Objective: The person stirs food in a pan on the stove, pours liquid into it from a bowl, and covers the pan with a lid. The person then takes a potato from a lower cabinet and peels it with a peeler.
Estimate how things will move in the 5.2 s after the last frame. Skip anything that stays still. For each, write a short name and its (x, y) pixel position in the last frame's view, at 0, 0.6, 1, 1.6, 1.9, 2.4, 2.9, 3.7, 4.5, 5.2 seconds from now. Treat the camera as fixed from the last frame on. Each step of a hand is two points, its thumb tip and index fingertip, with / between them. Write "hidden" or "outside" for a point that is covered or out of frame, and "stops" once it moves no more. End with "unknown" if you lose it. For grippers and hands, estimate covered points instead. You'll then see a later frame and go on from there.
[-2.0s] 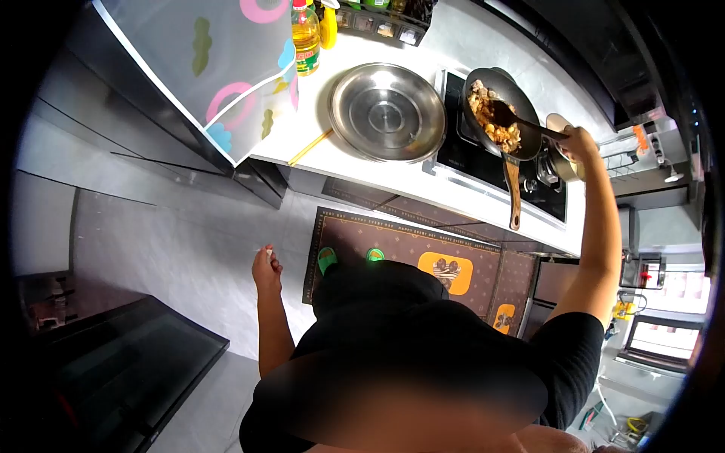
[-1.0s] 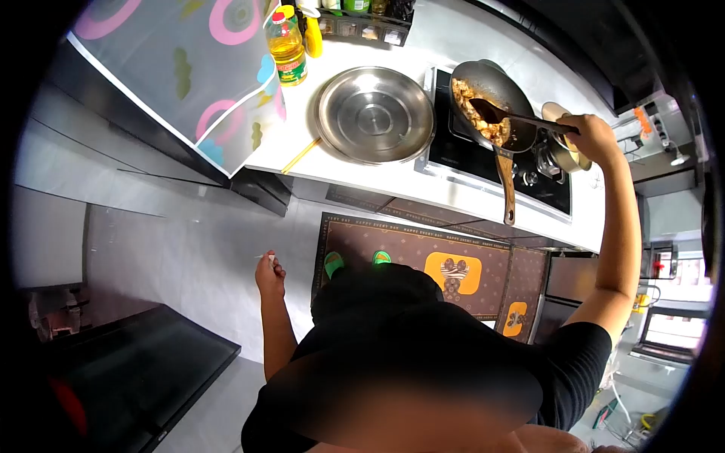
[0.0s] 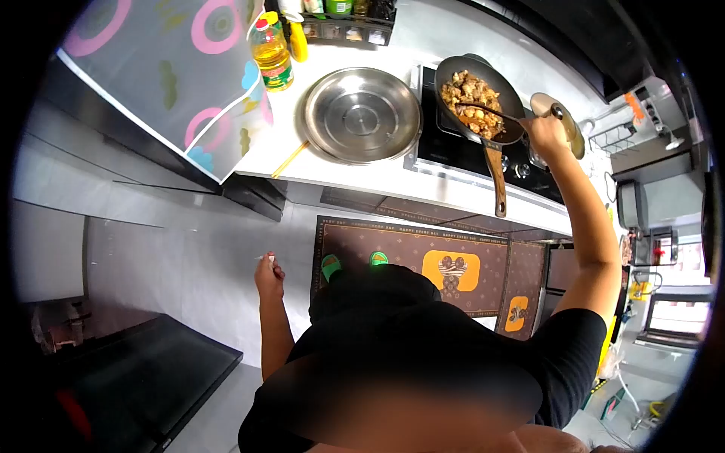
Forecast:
dark wooden spatula: (496, 112) (514, 120) (536, 126) (497, 112) (496, 123) (508, 109) (496, 109) (512, 103) (528, 124) (501, 121)
crumpled white tissue: (271, 258) (279, 252) (281, 253) (279, 250) (283, 247) (269, 258) (275, 250) (272, 243) (283, 232) (274, 237)
left hand: (265, 255)/(272, 252) (273, 246)/(281, 245) (275, 249)/(281, 246) (278, 245)/(277, 237) (280, 238)/(282, 233) (267, 251)/(269, 251) (274, 242)/(275, 244) (275, 235)/(275, 237) (283, 232)/(283, 222) (267, 231)/(278, 236)
right hand: (529, 126)/(528, 126) (551, 124)/(547, 124) (568, 124)/(567, 130) (534, 154)/(531, 138) (552, 154)/(547, 138) (532, 115)/(532, 115) (534, 126)/(534, 129) (549, 122)/(541, 117) (565, 147)/(555, 138) (540, 149)/(530, 138)

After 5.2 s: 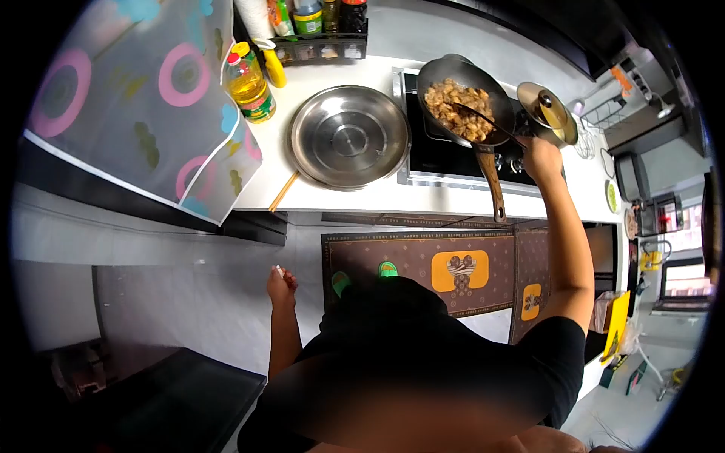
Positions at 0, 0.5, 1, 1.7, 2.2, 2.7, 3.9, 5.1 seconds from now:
dark wooden spatula: (489, 121) (463, 127) (456, 121) stops
clear plastic seasoning box: (351, 52) (351, 52) (351, 52) (353, 51) (336, 56) (330, 92) (417, 89) (381, 84)
small seasoning spoon: hidden hidden hidden hidden hidden (340, 88) (451, 88) (387, 87)
crumpled white tissue: (280, 271) (276, 270) (257, 252) hidden hidden hidden hidden hidden
left hand: (271, 266)/(283, 269) (270, 260)/(277, 265) (255, 244)/(257, 238) (356, 50)/(358, 58) (332, 72)/(336, 81) (319, 113)/(322, 119) (399, 101)/(396, 114) (371, 102)/(372, 110)
right hand: (532, 150)/(520, 139) (471, 165)/(473, 146) (394, 120)/(399, 106) (402, 114)/(399, 103) (367, 61)/(364, 55) (346, 88)/(350, 87) (469, 97)/(465, 96) (393, 87)/(395, 88)

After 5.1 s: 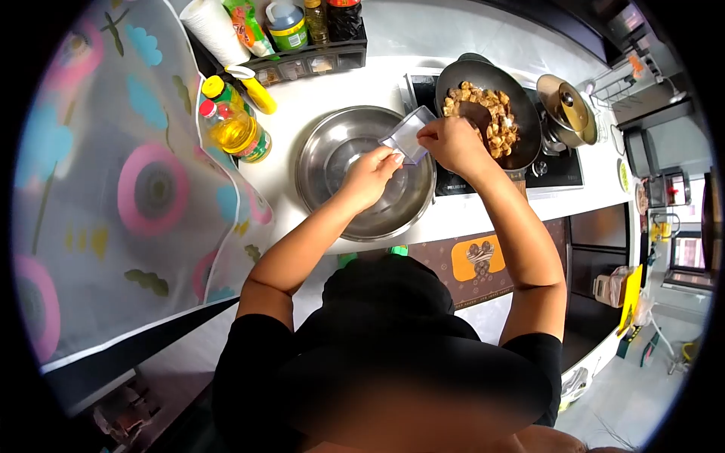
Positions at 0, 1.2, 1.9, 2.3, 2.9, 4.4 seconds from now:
dark wooden spatula: (481, 127) (481, 127) (481, 127) (481, 127) (531, 155) (546, 187)
clear plastic seasoning box: (410, 135) (394, 118) (350, 70) (349, 62) stops
small seasoning spoon: (417, 136) (418, 108) hidden hidden hidden hidden
crumpled white tissue: hidden hidden hidden hidden (353, 110) (345, 265)
left hand: (399, 158)/(400, 163) (384, 139)/(390, 146) (353, 79)/(358, 85) (352, 63)/(355, 67) (353, 92)/(355, 88) (354, 262)/(356, 254)
right hand: (426, 138)/(426, 135) (436, 107)/(434, 110) (531, 190)/(532, 186) (489, 214)/(502, 185) (570, 187)/(560, 174) (592, 192)/(580, 180)

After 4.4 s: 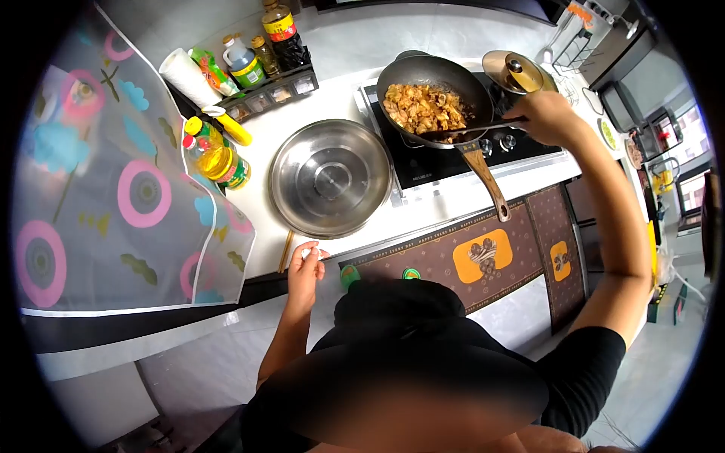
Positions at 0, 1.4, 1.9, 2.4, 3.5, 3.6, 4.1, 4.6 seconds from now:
dark wooden spatula: (467, 129) (485, 108) (478, 97) (483, 116) (461, 143) (461, 143) hidden hidden
crumpled white tissue: (307, 254) (337, 247) (354, 382) (339, 247) (539, 274) (573, 294) (623, 292) (665, 269)
left hand: (314, 250)/(317, 243) (331, 259)/(327, 207) (343, 377)/(347, 376) (328, 256)/(315, 242) (543, 286)/(550, 273) (568, 297)/(575, 288) (606, 240)/(607, 234) (627, 213)/(624, 211)
right hand: (528, 122)/(511, 116) (517, 106)/(518, 109) (508, 102)/(502, 99) (536, 94)/(525, 93) (544, 274)/(535, 264) (584, 298)/(577, 285) (625, 292)/(621, 290) (666, 270)/(665, 271)

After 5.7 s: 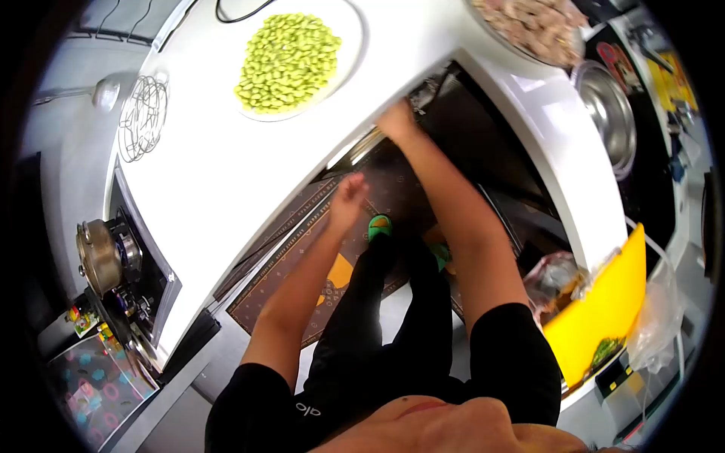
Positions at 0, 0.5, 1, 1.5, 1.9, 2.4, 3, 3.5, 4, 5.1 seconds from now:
white bowl with pink rim: hidden hidden hidden (487, 221) (668, 166) (653, 111) (640, 110) (636, 111) (634, 106) (641, 118)
left hand: (364, 188)/(363, 179) (338, 221)/(336, 212) (348, 221)/(348, 215) (391, 214)/(396, 203) unknown
right hand: (370, 105)/(378, 83) (368, 95)/(372, 76) (372, 114)/(376, 92) (504, 252)/(523, 221) (675, 191)/(662, 176) (661, 131)/(650, 121) (649, 129)/(639, 122) (645, 129)/(635, 123) (643, 125)/(629, 115) (650, 136)/(638, 124)

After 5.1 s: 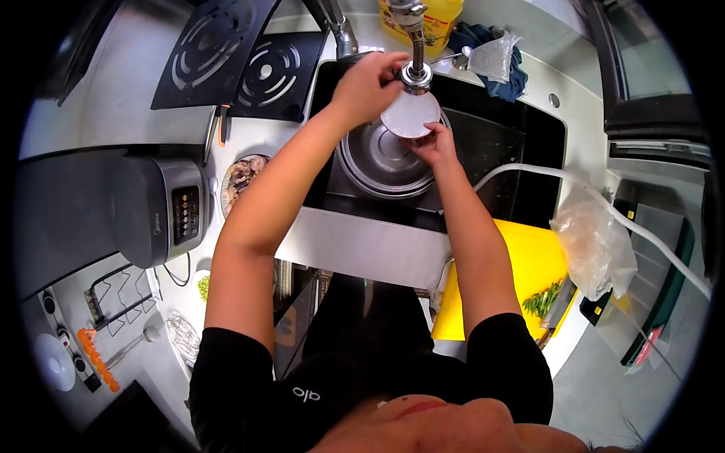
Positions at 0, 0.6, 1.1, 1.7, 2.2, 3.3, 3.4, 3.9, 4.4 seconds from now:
white bowl with pink rim: (410, 113) (403, 135) (413, 142) (395, 153) (442, 168) (336, 298) (279, 362) (218, 440) outside
flexible chrome faucet spout: (416, 76) (472, 70) (474, 90) (414, 81) (418, 77) hidden hidden hidden hidden
left hand: (401, 83)/(404, 58) (471, 72)/(466, 59) (465, 81)/(464, 77) (423, 84)/(423, 73) (386, 79)/(401, 70) (269, 392)/(270, 385) (285, 416)/(284, 410) outside/(320, 452) outside
right hand: (426, 123)/(419, 113) (414, 147)/(410, 128) (430, 163)/(432, 139) (416, 175)/(416, 146) (463, 194)/(453, 166) (369, 335)/(354, 288) (302, 390)/(289, 349) (220, 448)/(217, 435) outside

